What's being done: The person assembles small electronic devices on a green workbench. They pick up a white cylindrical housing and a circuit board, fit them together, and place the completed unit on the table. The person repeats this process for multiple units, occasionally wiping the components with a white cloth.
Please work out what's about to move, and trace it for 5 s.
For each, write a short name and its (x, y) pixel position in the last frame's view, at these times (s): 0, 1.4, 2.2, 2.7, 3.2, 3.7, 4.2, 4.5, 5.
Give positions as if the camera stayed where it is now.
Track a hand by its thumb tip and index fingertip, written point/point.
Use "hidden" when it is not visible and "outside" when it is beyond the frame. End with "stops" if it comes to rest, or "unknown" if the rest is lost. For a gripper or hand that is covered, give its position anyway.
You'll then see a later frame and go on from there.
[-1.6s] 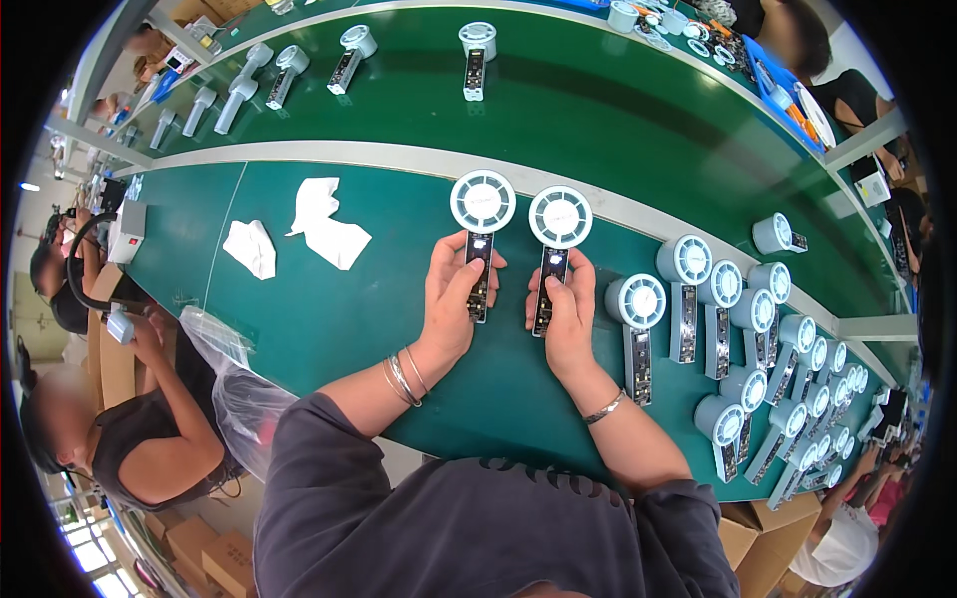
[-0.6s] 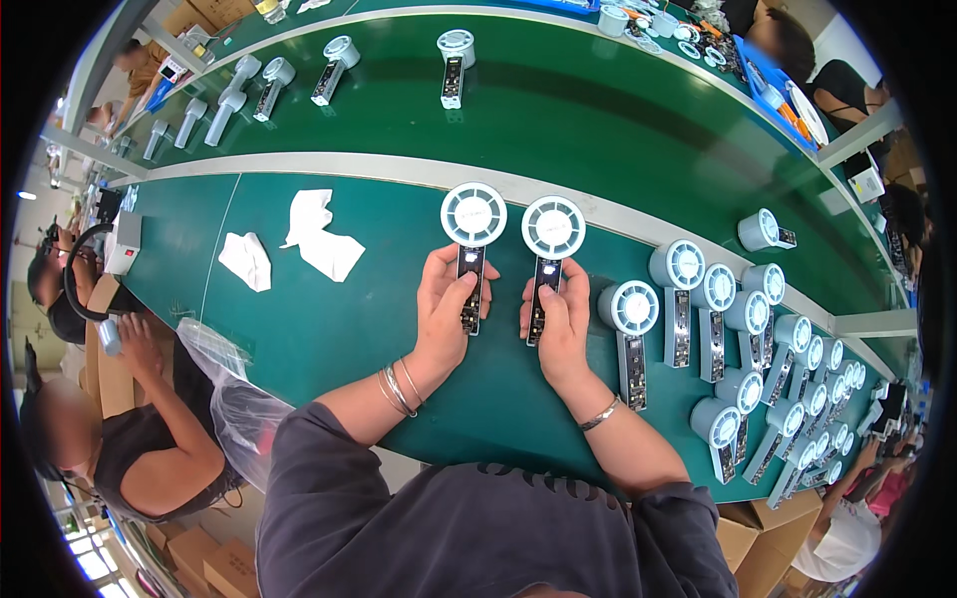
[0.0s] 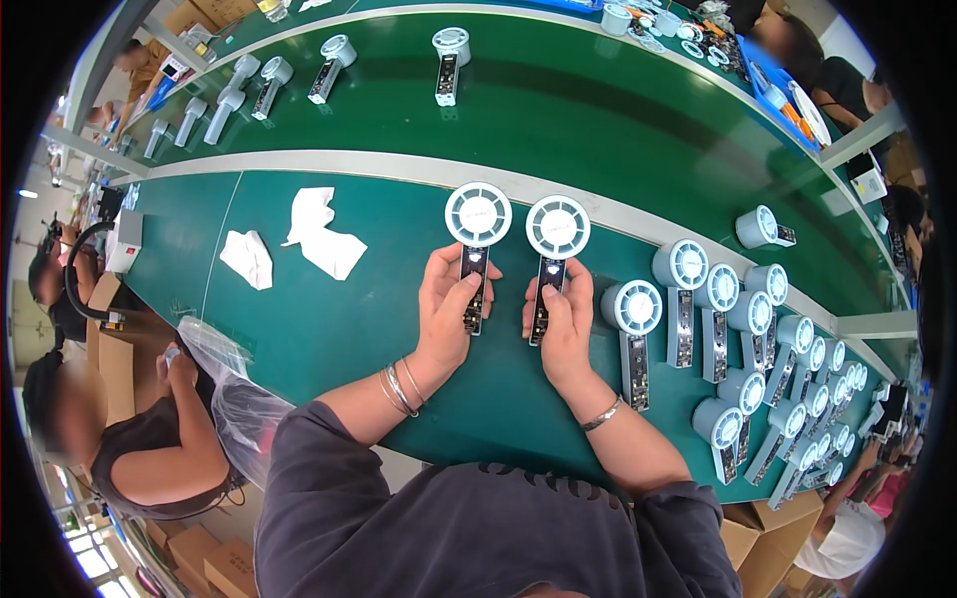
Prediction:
light blue handheld fan: (476, 248) (479, 248) (481, 249) (478, 246) (477, 243) (372, 199) (381, 213) stops
light blue handheld fan: (553, 260) hidden hidden (551, 260) (548, 254) (436, 203) (454, 225) stops
left hand: (475, 275)/(474, 246) (478, 275)/(476, 246) (477, 275)/(478, 247) (478, 273)/(477, 246) (489, 276)/(476, 247) (376, 207)/(381, 211) (473, 291)/(473, 252) (585, 401)/(614, 390) (599, 418)/(614, 418)

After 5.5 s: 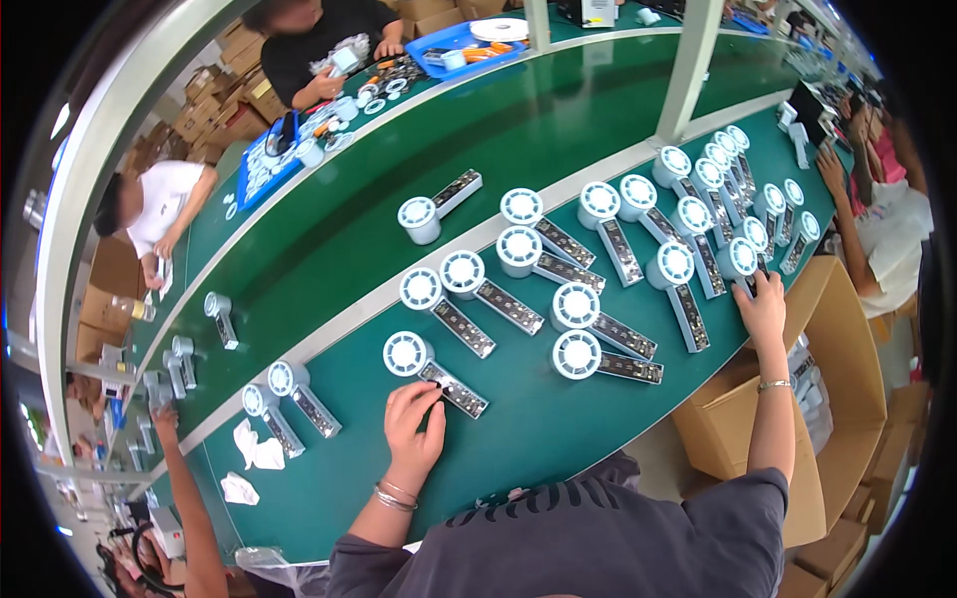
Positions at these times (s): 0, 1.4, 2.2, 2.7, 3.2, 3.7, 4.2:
light blue handheld fan: (429, 371) (393, 371) (344, 388) stops
light blue handheld fan: (435, 208) (388, 200) (383, 344) (384, 336) (386, 340) stops
left hand: (437, 405)/(438, 395) (405, 375)/(398, 372) (351, 397)/(350, 383) stops
right hand: (739, 289)/(755, 273) (412, 215)/(411, 200) (394, 361)/(397, 342) (394, 356)/(394, 335) (397, 358)/(396, 335) (395, 363)/(392, 337) (396, 366)/(393, 338)

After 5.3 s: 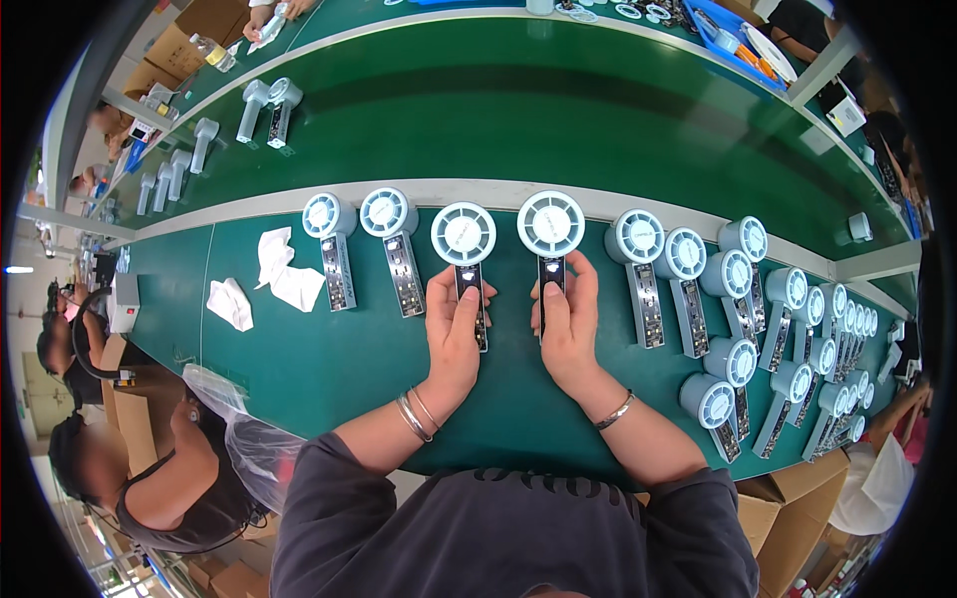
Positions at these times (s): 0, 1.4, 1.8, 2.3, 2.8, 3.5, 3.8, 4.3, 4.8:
light blue handheld fan: (467, 266) (473, 267) (478, 262) (503, 239) (483, 264) (483, 260) (484, 260) (485, 261) (271, 232)
light blue handheld fan: (552, 257) (553, 258) (550, 253) (587, 235) (558, 255) (556, 250) (556, 250) (557, 248) (468, 236)
left hand: (472, 292)/(467, 268) (476, 291)/(469, 268) (479, 289)/(466, 264) (507, 273)/(489, 252) (485, 290)/(477, 261) (488, 287)/(475, 262) (488, 288)/(478, 262) (501, 294)/(476, 262) (291, 244)/(289, 243)
right hand: (551, 286)/(559, 252) (554, 286)/(561, 253) (549, 281)/(561, 248) (590, 255)/(590, 238) (556, 284)/(567, 249) (555, 278)/(565, 246) (556, 278)/(566, 247) (542, 278)/(564, 246) (467, 267)/(487, 250)

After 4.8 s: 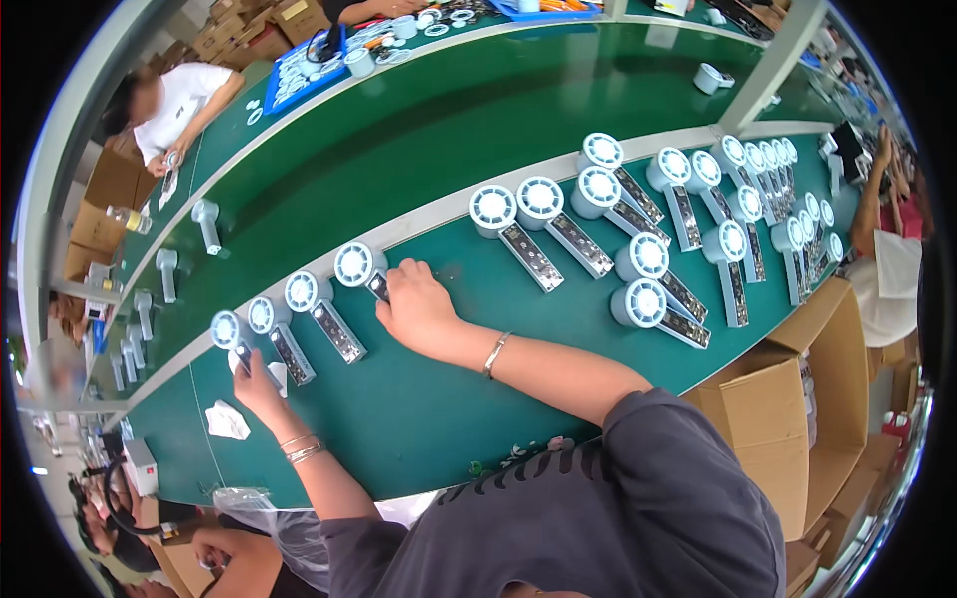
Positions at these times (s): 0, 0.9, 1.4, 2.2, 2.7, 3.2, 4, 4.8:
light blue handheld fan: (236, 345) (256, 349) stops
light blue handheld fan: (510, 232) (508, 231) (475, 243) (452, 259) stops
light blue handheld fan: (559, 223) (559, 223) (559, 223) (547, 222) (516, 215) (508, 224) stops
light blue handheld fan: (659, 312) (654, 316) (701, 318) (714, 297) stops
light blue handheld fan: (659, 274) (658, 277) (714, 285) (725, 263) stops
left hand: (254, 348)/(253, 349) (530, 248)/(495, 261) (478, 253)/(471, 256) (452, 279)/(453, 266) (454, 277)/(451, 264) stops
right hand: (385, 304)/(396, 284) (656, 340)/(674, 306) (698, 342)/(714, 325) (554, 254)/(568, 239) (531, 235)/(521, 224) (524, 246)/(518, 229) stops

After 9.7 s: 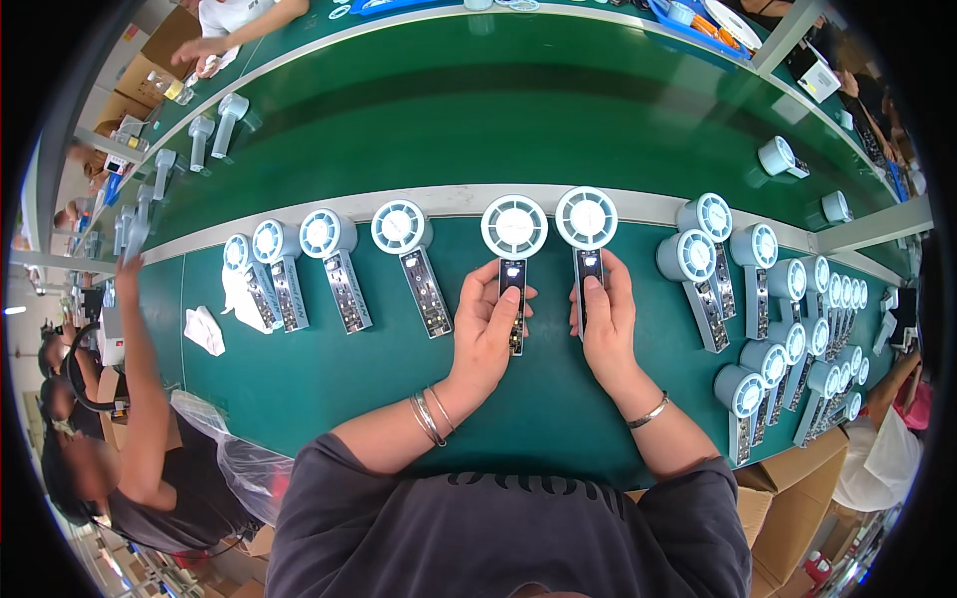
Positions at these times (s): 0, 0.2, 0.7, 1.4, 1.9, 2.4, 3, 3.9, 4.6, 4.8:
light blue handheld fan: (335, 262) (335, 262) (335, 262) (335, 262) (328, 251) (346, 261) (339, 449) (259, 467) (415, 420) (227, 539)
light blue handheld fan: (411, 257) (411, 257) (411, 257) (411, 257) (403, 250) (462, 361) (570, 522) (772, 592) (590, 452) hidden
light blue handheld fan: (513, 260) (514, 260) (514, 260) (553, 257) (560, 276) stops
light blue handheld fan: (588, 251) (588, 251) (587, 251) (615, 246) (626, 260) stops
left hand: (514, 291)/(510, 265) (515, 291)/(511, 265) (513, 292)/(512, 266) (558, 279)/(544, 266) (352, 260)/(309, 253) (350, 285)/(349, 272) (336, 467)/(335, 439) (308, 518)/(269, 475) (411, 440)/(399, 405) (289, 557)/(264, 520)
right hand: (589, 281)/(591, 253) (590, 281)/(591, 253) (590, 280)/(590, 255) (609, 267)/(635, 230) (414, 301)/(439, 275) (476, 397)/(489, 351) (584, 531)/(580, 479) (709, 561)/(724, 536) (592, 464)/(606, 463) outside

